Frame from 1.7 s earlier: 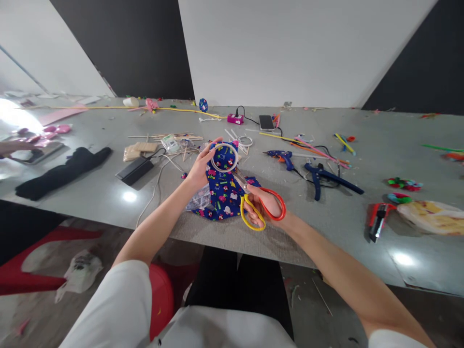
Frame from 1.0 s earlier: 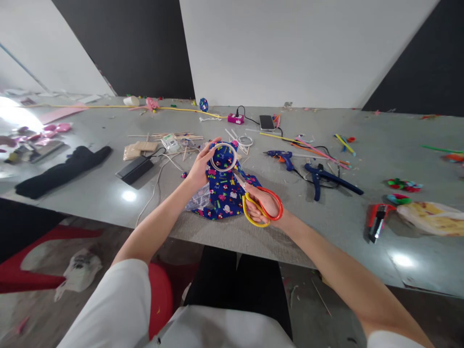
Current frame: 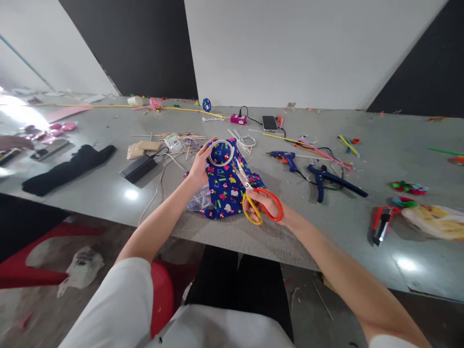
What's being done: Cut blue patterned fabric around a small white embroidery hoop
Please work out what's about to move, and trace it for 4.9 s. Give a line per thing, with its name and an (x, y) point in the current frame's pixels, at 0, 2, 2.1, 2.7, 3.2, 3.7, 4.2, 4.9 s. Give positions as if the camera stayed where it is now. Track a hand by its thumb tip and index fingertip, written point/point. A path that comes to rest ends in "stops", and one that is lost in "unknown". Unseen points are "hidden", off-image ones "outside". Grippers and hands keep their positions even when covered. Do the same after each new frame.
small white embroidery hoop: (221, 153) (223, 154) (223, 155) (222, 156) (226, 160) (230, 162) stops
right hand: (246, 191)/(247, 211) (250, 183)/(249, 208) (250, 183)/(249, 209) (251, 185)/(246, 209) (252, 185)/(245, 206) (251, 184)/(246, 205) (251, 183)/(250, 203) (252, 181)/(253, 200)

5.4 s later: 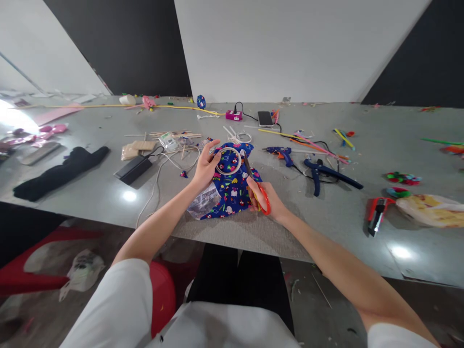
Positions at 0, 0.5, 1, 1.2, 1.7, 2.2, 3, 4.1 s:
scissors with red and yellow handles: (254, 187) (256, 187) (257, 185) (259, 185) (259, 184) (260, 183) (263, 182) (282, 163)
small white embroidery hoop: (228, 160) (229, 161) (231, 164) (231, 165) stops
left hand: (223, 153)/(221, 142) (223, 154)/(221, 143) (226, 156)/(224, 144) (226, 157)/(225, 144) stops
right hand: (248, 179)/(253, 197) (246, 178)/(254, 198) (248, 176)/(256, 197) (248, 176)/(257, 197) (248, 176)/(256, 196) (249, 176)/(258, 194) (251, 174)/(261, 193) (266, 163)/(276, 168)

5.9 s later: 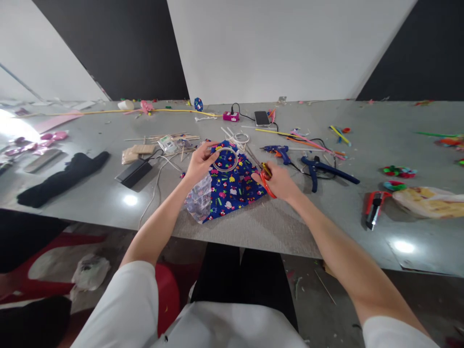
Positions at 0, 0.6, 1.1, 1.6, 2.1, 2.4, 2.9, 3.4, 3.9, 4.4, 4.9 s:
scissors with red and yellow handles: (262, 174) (255, 180) (254, 180) (255, 181) (256, 181) (254, 185) (249, 193) (251, 187) (259, 177) (281, 159) (276, 167)
small white embroidery hoop: (225, 159) (220, 154) (223, 155) (224, 155) (221, 152) (221, 151) (221, 161) (216, 162) (213, 167) (229, 176) (231, 176)
blue patterned fabric: (227, 188) (225, 186) (224, 186) (225, 186) (225, 187) (224, 188) (227, 191) (226, 191) (227, 188) (252, 176) (249, 181)
left hand: (220, 153)/(219, 145) (213, 149)/(211, 141) (215, 150)/(213, 141) (216, 150)/(213, 141) (214, 147)/(210, 142) (220, 151)/(217, 145) (227, 162)/(225, 157) (212, 154)/(215, 151) (209, 161)/(207, 159) (229, 170)/(226, 167) unknown
right hand: (252, 175)/(264, 176) (249, 185)/(257, 178) (248, 185)/(258, 178) (249, 185)/(257, 178) (250, 185)/(260, 179) (246, 190)/(258, 184) (241, 197)/(256, 196) (244, 188)/(256, 189) (258, 182)/(263, 180) (282, 164)/(286, 159) (272, 171)/(282, 170)

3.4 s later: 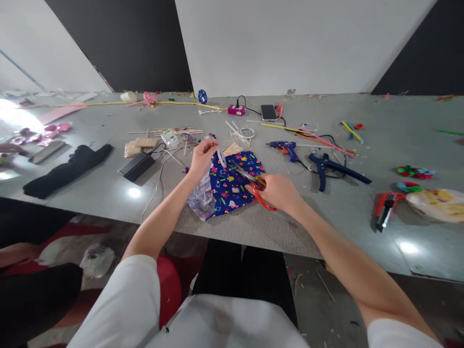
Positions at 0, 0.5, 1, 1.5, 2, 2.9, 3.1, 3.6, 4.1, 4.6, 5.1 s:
scissors with red and yellow handles: (255, 184) (264, 174) (288, 156) (282, 164) (271, 168) (267, 171) (266, 172) (267, 171) stops
small white embroidery hoop: (220, 158) (217, 162) (233, 172) (235, 172) (237, 171) (239, 177) stops
blue patterned fabric: (229, 188) (230, 185) (257, 173) (253, 178) (250, 181) stops
left hand: (216, 148)/(219, 146) (213, 157)/(211, 154) (233, 166)/(230, 163) unknown
right hand: (248, 185)/(261, 186) (263, 179)/(268, 177) (289, 161)/(293, 156) (278, 168)/(289, 167) (253, 170)/(258, 169) (248, 174)/(257, 172) (248, 175)/(256, 173) (248, 176)/(255, 174) (252, 173)/(257, 171) stops

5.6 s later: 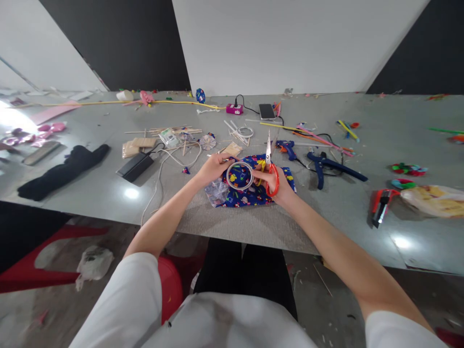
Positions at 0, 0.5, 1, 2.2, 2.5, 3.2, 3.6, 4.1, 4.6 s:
scissors with red and yellow handles: (270, 168) (269, 169) (270, 168) (267, 171) (267, 170) (266, 171) (272, 168) (261, 183) (253, 192)
small white embroidery hoop: (239, 176) (240, 177) (240, 177) (241, 181) (242, 182) (241, 182) (234, 167) (225, 162) (220, 157)
blue patterned fabric: (249, 183) (249, 182) (249, 182) (250, 183) (250, 183) (249, 183) (248, 182) (243, 177) (239, 174)
left hand: (237, 163)/(240, 162) (240, 164)/(242, 161) (239, 165)/(235, 162) (243, 172)/(247, 168) (240, 165)/(243, 168) (248, 172)/(241, 180) (233, 154)/(234, 159) (226, 150)/(226, 154) (218, 146)/(218, 148)
right hand: (250, 171)/(256, 170) (248, 171)/(256, 171) (250, 169)/(256, 170) (248, 171)/(256, 170) (249, 171)/(256, 170) (246, 171)/(255, 171) (257, 164)/(260, 169) (253, 172)/(249, 192) (243, 182)/(245, 202)

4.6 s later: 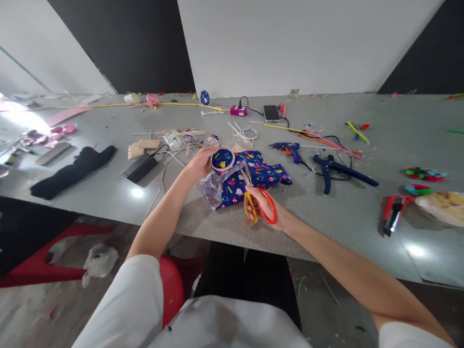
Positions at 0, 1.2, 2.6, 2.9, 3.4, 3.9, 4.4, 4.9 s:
small white embroidery hoop: (223, 159) (224, 164) (223, 165) (226, 166) (227, 168) (227, 171) (228, 172) (231, 175)
left hand: (221, 148)/(221, 150) (226, 151)/(225, 155) (223, 147)/(221, 154) (226, 151)/(224, 158) (228, 154)/(228, 159) (229, 158)/(227, 164) (231, 159)/(228, 167) (234, 163)/(233, 170)
right hand: (245, 185)/(247, 206) (245, 185)/(254, 205) (240, 194)/(257, 203) (241, 192)/(253, 204) (242, 189)/(257, 205) (243, 188)/(257, 206) stops

